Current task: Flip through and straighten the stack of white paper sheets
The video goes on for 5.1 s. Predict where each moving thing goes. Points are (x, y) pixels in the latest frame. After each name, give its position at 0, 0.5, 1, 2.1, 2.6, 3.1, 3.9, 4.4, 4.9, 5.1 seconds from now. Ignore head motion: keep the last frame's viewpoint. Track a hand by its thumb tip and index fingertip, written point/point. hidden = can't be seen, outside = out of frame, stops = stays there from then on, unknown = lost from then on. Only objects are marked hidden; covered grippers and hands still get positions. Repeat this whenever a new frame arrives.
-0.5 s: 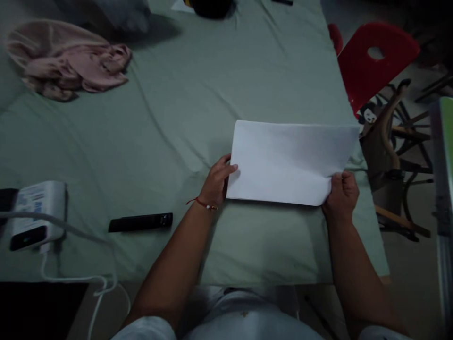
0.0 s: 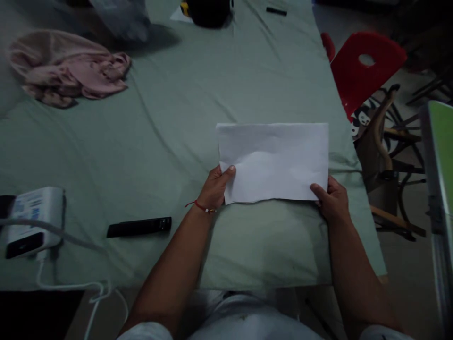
stack of white paper sheets: (274, 162) (269, 159) (255, 163) (257, 161) (256, 164) (255, 170) (253, 195) (249, 199) (262, 197) (272, 185)
left hand: (239, 166)/(240, 166) (240, 166)/(239, 164) (239, 168)/(236, 168) (254, 184)/(244, 176) (251, 185)/(243, 172) (247, 188)/(239, 170) unknown
right hand: (310, 183)/(312, 178) (326, 175)/(322, 181) (267, 215)/(264, 217) (262, 217)/(253, 207) (272, 201)/(267, 190) (308, 178)/(316, 168) (306, 182)/(311, 164) (296, 186)/(304, 164) (311, 181)/(308, 180) (322, 178)/(316, 177)

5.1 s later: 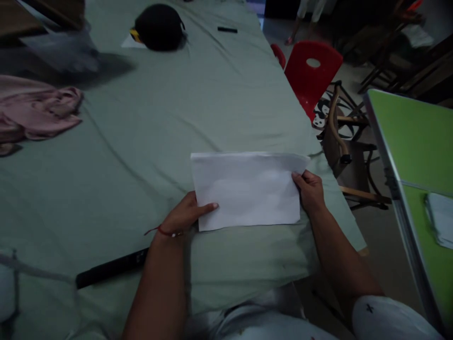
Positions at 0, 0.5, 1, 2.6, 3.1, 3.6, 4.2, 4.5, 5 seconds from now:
stack of white paper sheets: (248, 190) (246, 213) (247, 204) (241, 212) (242, 212) (242, 211) (243, 212) stops
left hand: (220, 204)/(217, 192) (216, 190)/(208, 174) (216, 186)/(211, 190) (210, 192)/(204, 199) (211, 191)/(206, 199) (207, 186)/(198, 167) (219, 192)/(209, 180) (218, 192)/(209, 180) (211, 183)/(196, 177)
right hand: (291, 173)/(288, 173) (280, 182)/(279, 187) (284, 178)/(283, 179) (254, 182)/(252, 170) (254, 182)/(252, 172) (253, 181)/(253, 171) (252, 183)/(258, 168) (258, 174)/(259, 173) (260, 170)/(255, 166)

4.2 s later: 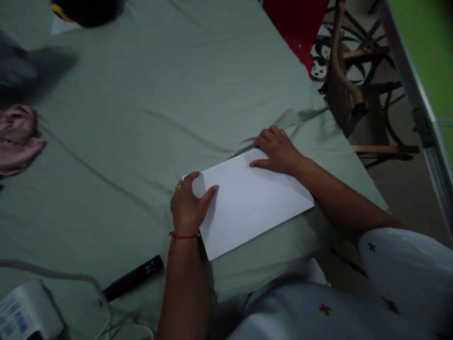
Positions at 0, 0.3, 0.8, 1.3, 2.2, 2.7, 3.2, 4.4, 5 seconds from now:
stack of white paper sheets: (246, 200) (246, 200) (245, 197) (243, 198) (244, 198) (227, 183) (221, 164) (222, 141) (224, 132)
left hand: (214, 186)/(200, 174) (214, 185)/(200, 175) (200, 179)/(184, 175) (192, 179)/(180, 182) (201, 180)/(196, 185) (179, 182)/(175, 185) (178, 179)/(184, 181) (207, 180)/(206, 195) unknown
right hand: (248, 167)/(252, 149) (251, 156)/(254, 154) (253, 151)/(248, 147) (251, 158)/(247, 152) (254, 149)/(252, 152) (255, 149)/(256, 118) (265, 138)/(266, 139) (262, 135)/(262, 137) (270, 131)/(271, 132)

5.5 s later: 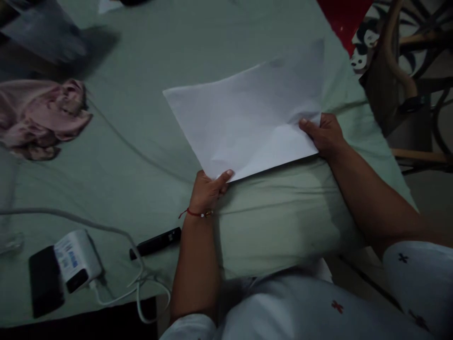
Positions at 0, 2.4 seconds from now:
stack of white paper sheets: (251, 120) (298, 135)
left hand: (235, 169)/(221, 177) (238, 173)/(235, 183)
right hand: (296, 120)/(303, 129) (332, 160)/(351, 168)

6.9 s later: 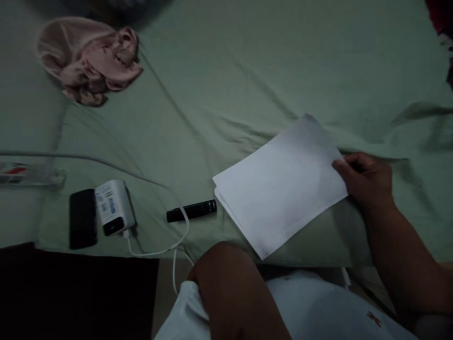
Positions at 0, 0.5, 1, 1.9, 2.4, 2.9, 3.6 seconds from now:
stack of white paper sheets: (283, 185) (281, 176) (285, 167) (293, 164) (294, 159) (293, 162) (313, 154)
right hand: (333, 163)/(336, 167) (339, 156)/(337, 167) (348, 155)/(343, 164) (339, 159)/(344, 151) (338, 160)/(342, 152) (337, 160)/(341, 151) (371, 152)/(368, 147)

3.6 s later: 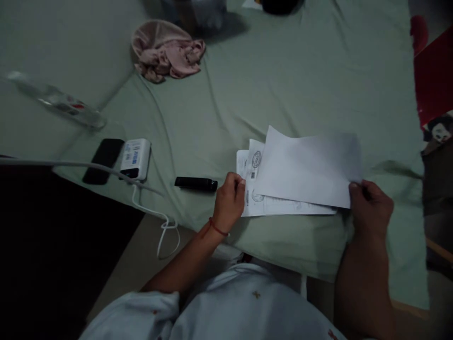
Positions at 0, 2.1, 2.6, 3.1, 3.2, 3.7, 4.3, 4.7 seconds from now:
stack of white paper sheets: (306, 172) hidden (290, 183) (293, 184) (293, 184) (288, 183) stops

